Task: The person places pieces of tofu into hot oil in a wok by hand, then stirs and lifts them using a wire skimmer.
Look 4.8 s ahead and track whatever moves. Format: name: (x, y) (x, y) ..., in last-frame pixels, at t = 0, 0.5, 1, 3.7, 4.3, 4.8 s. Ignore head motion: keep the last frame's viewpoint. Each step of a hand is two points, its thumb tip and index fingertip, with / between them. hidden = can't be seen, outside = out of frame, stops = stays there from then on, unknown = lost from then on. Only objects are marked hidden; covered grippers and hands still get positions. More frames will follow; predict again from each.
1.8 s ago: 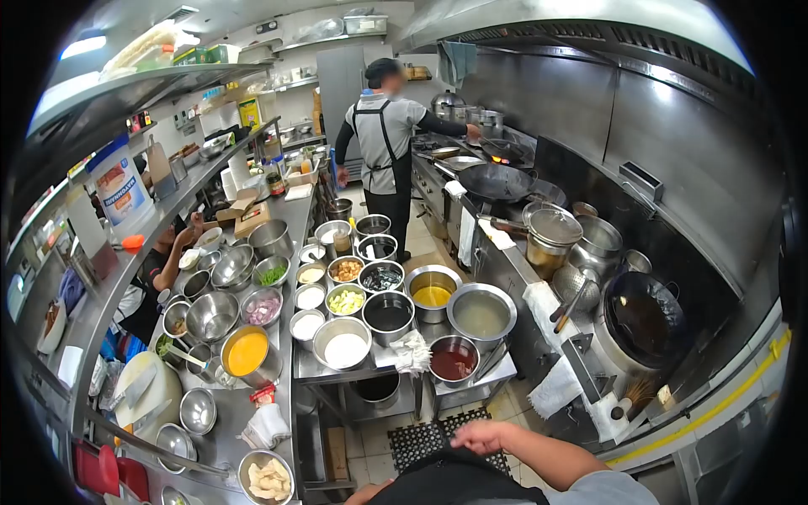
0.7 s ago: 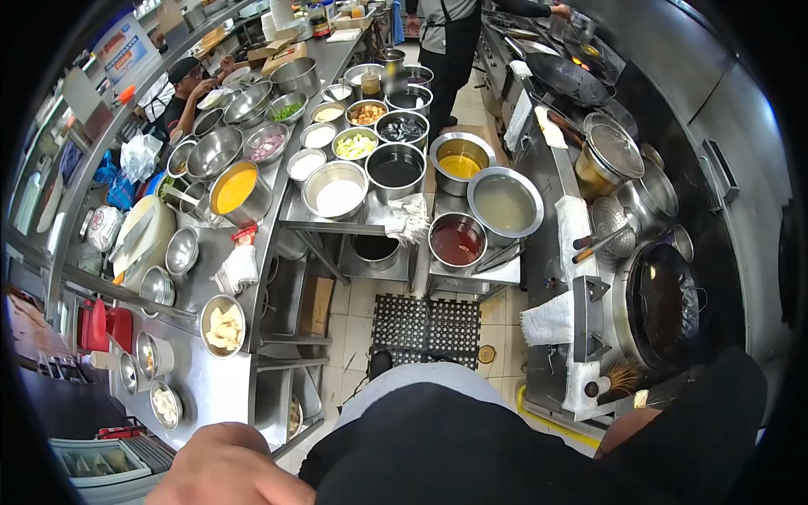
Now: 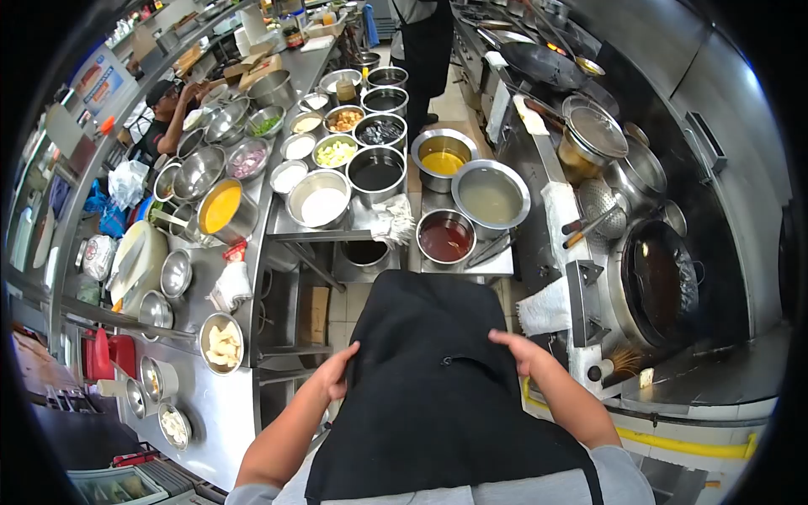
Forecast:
left hand: (361, 348)/(373, 354) (328, 320)/(339, 318) (333, 327)/(343, 327) (99, 303)/(98, 302) (95, 298)/(90, 288) (97, 302)/(89, 289)
right hand: (491, 342)/(484, 346) (526, 322)/(520, 320) (517, 317)/(510, 316) (456, 396)/(460, 402) (454, 386)/(459, 388) (459, 396)/(466, 401)

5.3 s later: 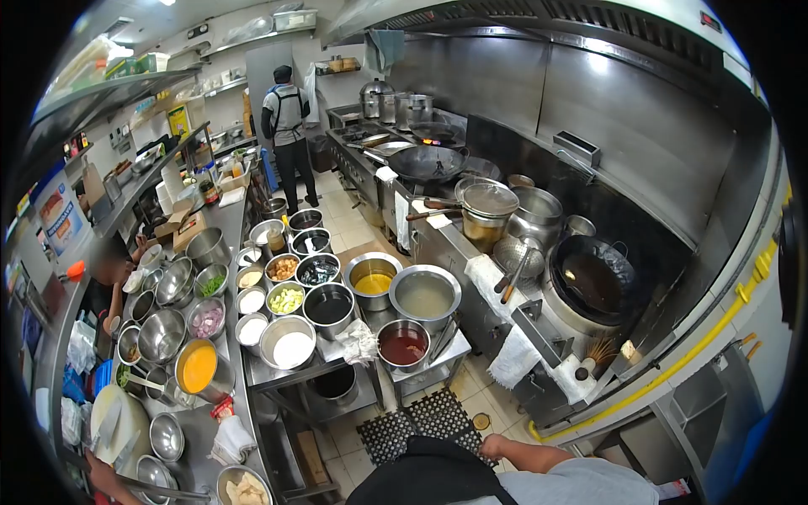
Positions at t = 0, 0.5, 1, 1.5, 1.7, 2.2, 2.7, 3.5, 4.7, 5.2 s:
left hand: (93, 460)/(81, 444) (93, 461)/(82, 445) (95, 464)/(85, 448) (95, 462)/(85, 449) (95, 463)/(85, 449) (92, 458)/(82, 444) (90, 458)/(80, 445) (91, 458)/(81, 444) (88, 452)/(97, 460) (89, 452)/(96, 459)
right hand: (479, 452)/(487, 454) (480, 458)/(485, 460) (478, 459)/(484, 463) (477, 456)/(481, 456) (477, 456)/(482, 460) (474, 456)/(480, 459) (475, 457)/(480, 459) (477, 454)/(481, 458) (477, 453)/(476, 452) (470, 449)/(471, 447)

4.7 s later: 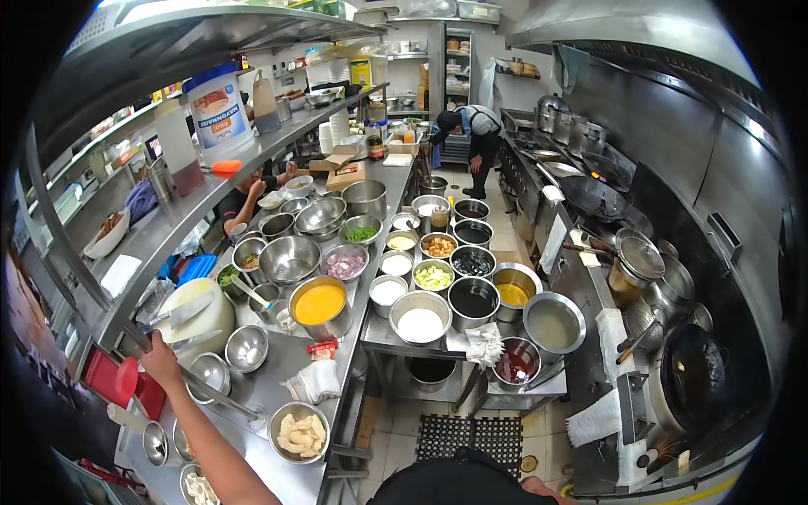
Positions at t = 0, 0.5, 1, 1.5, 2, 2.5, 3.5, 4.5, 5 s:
right hand: (519, 491)/(518, 489) (516, 484)/(516, 483) (515, 484)/(518, 483) (513, 484)/(519, 483) (480, 436)/(481, 420) outside outside (516, 460)/(524, 457) unknown

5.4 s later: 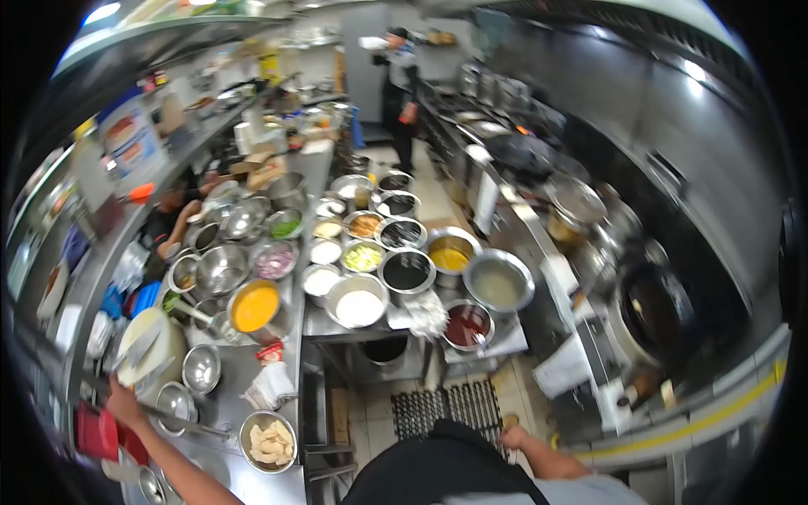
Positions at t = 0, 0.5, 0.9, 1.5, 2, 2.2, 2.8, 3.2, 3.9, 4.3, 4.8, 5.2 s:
left hand: (115, 379)/(114, 377) (112, 378)/(105, 363) (111, 377)/(106, 365) (106, 377)/(99, 377) (109, 376)/(102, 376) (112, 373)/(106, 370) (111, 376)/(109, 374) (114, 377)/(111, 375) (112, 378)/(107, 373) stops
right hand: (496, 440)/(502, 443) (500, 457)/(511, 458) (496, 450)/(505, 450) (499, 456)/(504, 457) (496, 455)/(503, 454) stops

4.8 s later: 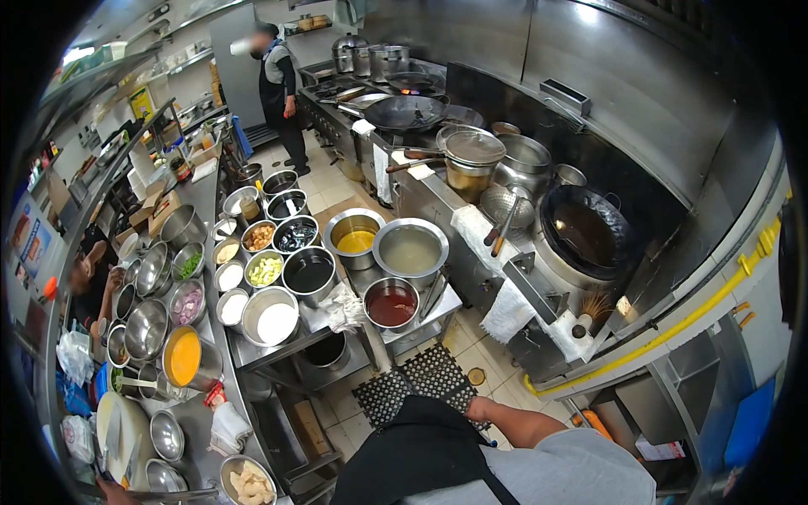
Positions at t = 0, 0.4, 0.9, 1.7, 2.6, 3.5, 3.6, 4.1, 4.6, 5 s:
left hand: (105, 479)/(94, 470) (107, 482)/(95, 472) (105, 480)/(93, 471) (106, 483)/(95, 474) (93, 465)/(93, 469) (94, 463)/(103, 473) (94, 463)/(102, 473) (92, 463)/(100, 471) (93, 472)/(98, 475) (99, 476)/(104, 484)
right hand: (465, 415)/(472, 414) (465, 415)/(471, 414) (466, 417)/(472, 415) (471, 422)/(475, 421) (531, 494)/(534, 493) outside outside/(540, 500) (537, 498)/(540, 498) (523, 484)/(526, 483) (497, 416)/(500, 416)

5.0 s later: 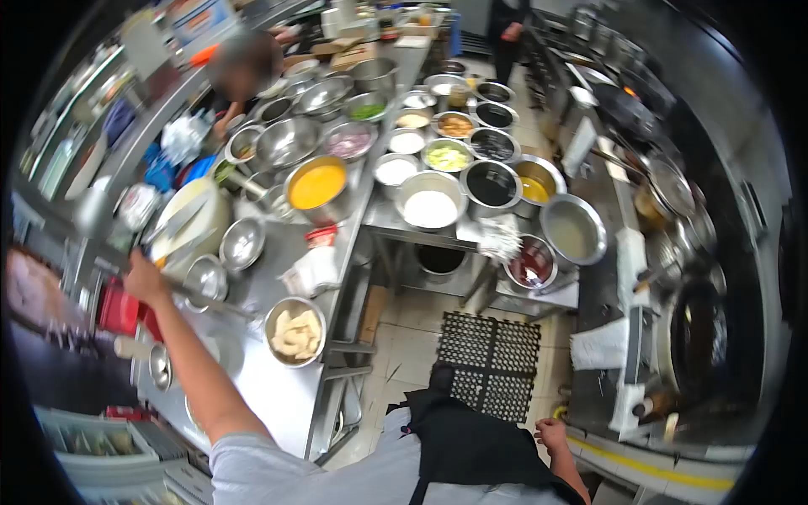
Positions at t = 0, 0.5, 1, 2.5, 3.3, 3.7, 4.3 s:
small steel bowl of tofu: (294, 332) (294, 332) (376, 300) (666, 316) (690, 348) (695, 334) (684, 329)
left hand: (138, 248)/(138, 258) (267, 348)/(274, 365) (347, 311)/(354, 312) (666, 301)/(664, 305) (690, 328)/(687, 335) (695, 319)/(693, 325) (686, 315)/(684, 320)
right hand: (536, 424)/(538, 426) (530, 394)/(537, 397) (525, 318)/(524, 300) (775, 312)/(776, 311) (700, 333)/(710, 331) (703, 329)/(710, 324) (708, 340)/(711, 338)

